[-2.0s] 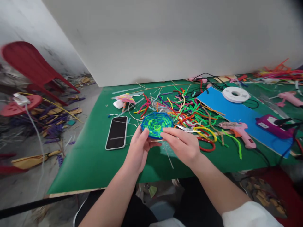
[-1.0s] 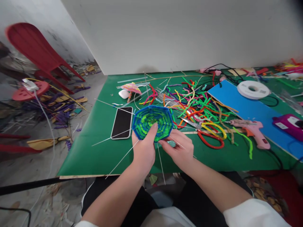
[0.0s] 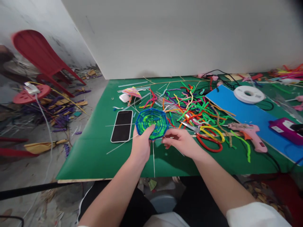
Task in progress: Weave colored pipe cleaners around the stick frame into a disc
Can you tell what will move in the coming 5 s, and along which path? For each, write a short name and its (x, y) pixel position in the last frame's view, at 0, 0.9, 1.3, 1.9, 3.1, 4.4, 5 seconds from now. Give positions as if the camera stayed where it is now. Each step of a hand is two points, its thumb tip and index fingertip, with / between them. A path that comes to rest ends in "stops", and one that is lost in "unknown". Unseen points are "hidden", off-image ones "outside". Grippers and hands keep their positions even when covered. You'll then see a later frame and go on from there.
blue and green woven disc on stick frame: (152, 123) (164, 124) (170, 125) (172, 126) (178, 122) (175, 123) (169, 129)
left hand: (155, 124)/(148, 118) (163, 131)/(160, 128) (166, 134)/(166, 137) (170, 133)/(170, 138) (161, 129)/(159, 125) (162, 132)/(161, 131) (166, 130)/(164, 133)
right hand: (162, 140)/(161, 139) (170, 140)/(167, 138) (175, 125)/(170, 121) (175, 125)/(173, 128) (180, 118)/(177, 119) (176, 119)/(175, 123) (169, 126)/(169, 129)

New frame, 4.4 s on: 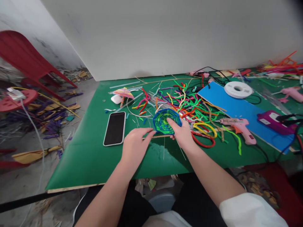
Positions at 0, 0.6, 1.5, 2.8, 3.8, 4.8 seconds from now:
blue and green woven disc on stick frame: (167, 122) (162, 129) (161, 141) (155, 132) (162, 147) (160, 149)
left hand: (154, 132)/(154, 131) (158, 130)/(157, 133) (163, 136)/(163, 133) (146, 124)/(146, 123) (157, 141)/(148, 150) (157, 140)/(148, 149)
right hand: (167, 118)/(168, 122) (162, 126)/(162, 129) (167, 135)/(169, 134) (169, 127)/(163, 124) (164, 146)/(164, 149) (166, 145)/(176, 152)

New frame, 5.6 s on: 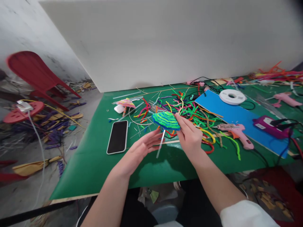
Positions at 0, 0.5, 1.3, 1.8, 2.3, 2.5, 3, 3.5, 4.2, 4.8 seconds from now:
blue and green woven disc on stick frame: (167, 120) (147, 127) (163, 129) (156, 130) (158, 132) (157, 133) (158, 134) (159, 129) (161, 135) (162, 135)
left hand: (149, 143)/(162, 132) (142, 131)/(144, 128) (131, 127)/(139, 130) (146, 131)/(148, 134) (148, 133)/(145, 130) (146, 132)/(144, 126) (146, 132)/(145, 127) (148, 133)/(148, 131) (149, 144)/(150, 147) (151, 143)/(151, 146)
right hand: (180, 127)/(176, 113) (171, 131)/(167, 121) (173, 133)/(176, 133) (166, 137)/(167, 140) (167, 129)/(165, 125) (166, 129)/(166, 126) (167, 128)/(165, 123) (165, 130)/(162, 130) (167, 134)/(164, 134) (168, 134)/(165, 135)

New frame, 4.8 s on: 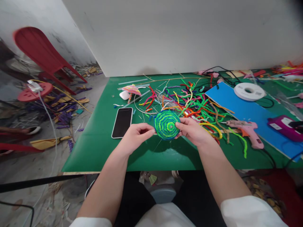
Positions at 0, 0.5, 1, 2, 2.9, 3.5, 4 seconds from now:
blue and green woven disc on stick frame: (168, 125) (168, 124) (168, 126) (166, 125) (165, 122) (146, 109) (167, 127)
left hand: (155, 131)/(155, 134) (158, 132)/(157, 137) (157, 135)/(157, 118) (157, 128)/(156, 114) (157, 134)/(153, 114) (147, 117)/(152, 122) (166, 131)/(170, 129)
right hand: (174, 124)/(171, 125) (174, 123)/(171, 123) (175, 123)/(172, 125) (174, 123)/(176, 128) (174, 122)/(173, 123) (202, 106)/(200, 101) (174, 125)/(168, 116)

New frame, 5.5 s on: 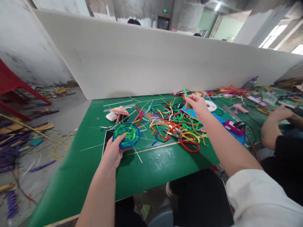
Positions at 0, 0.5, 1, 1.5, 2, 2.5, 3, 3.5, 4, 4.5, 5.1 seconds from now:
blue and green woven disc on stick frame: (126, 136) (128, 137) (129, 137) (125, 139) (125, 138) (126, 139) (127, 139) (131, 140) (131, 140) (135, 141) (140, 151)
bunch of green pipe cleaners: (187, 101) (176, 109) (168, 116) (180, 107) (173, 127) (158, 139) (182, 121) (190, 116) (209, 101) (185, 110) (152, 135)
left hand: (127, 134)/(126, 130) (128, 135)/(127, 133) (129, 135)/(129, 134) (125, 136)/(124, 135) (126, 135)/(125, 134) (128, 138)/(127, 135) (129, 138)/(128, 136) (132, 138)/(131, 134) (132, 138)/(132, 134) (136, 138)/(135, 135) (140, 143)/(142, 145)
right hand: (185, 99)/(183, 98) (164, 125)/(163, 121) (166, 117)/(166, 119) (176, 105)/(174, 103) (167, 116)/(162, 119) (161, 138)/(162, 137) (177, 124)/(178, 125) (186, 119)/(187, 119) (199, 103)/(201, 105) (179, 108)/(178, 112) (149, 132)/(144, 128)

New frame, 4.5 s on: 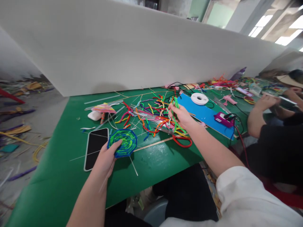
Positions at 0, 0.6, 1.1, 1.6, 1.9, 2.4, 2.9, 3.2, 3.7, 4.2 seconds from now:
blue and green woven disc on stick frame: (122, 143) (128, 155) (130, 158) (128, 157) (131, 155) (134, 150) (128, 146) (128, 149) (128, 149) (105, 138)
bunch of green pipe cleaners: (176, 106) (140, 136) (143, 137) (157, 127) (177, 120) (185, 106) (154, 138) (152, 162) (146, 158) (149, 139)
left hand: (122, 140)/(122, 136) (128, 146)/(131, 147) (128, 148)/(131, 151) (129, 148)/(128, 151) (132, 146)/(132, 148) (136, 145)/(137, 141) (120, 151)/(125, 142) (119, 154)/(121, 141) (121, 154)/(122, 140) (104, 137)/(96, 130)
right hand: (169, 104)/(169, 108) (137, 132)/(131, 128) (139, 134)/(136, 128) (147, 127)/(145, 124) (179, 123)/(178, 121) (179, 100)/(176, 101) (153, 135)/(144, 134) (150, 150)/(134, 151) (147, 146)/(127, 146) (148, 142)/(144, 141)

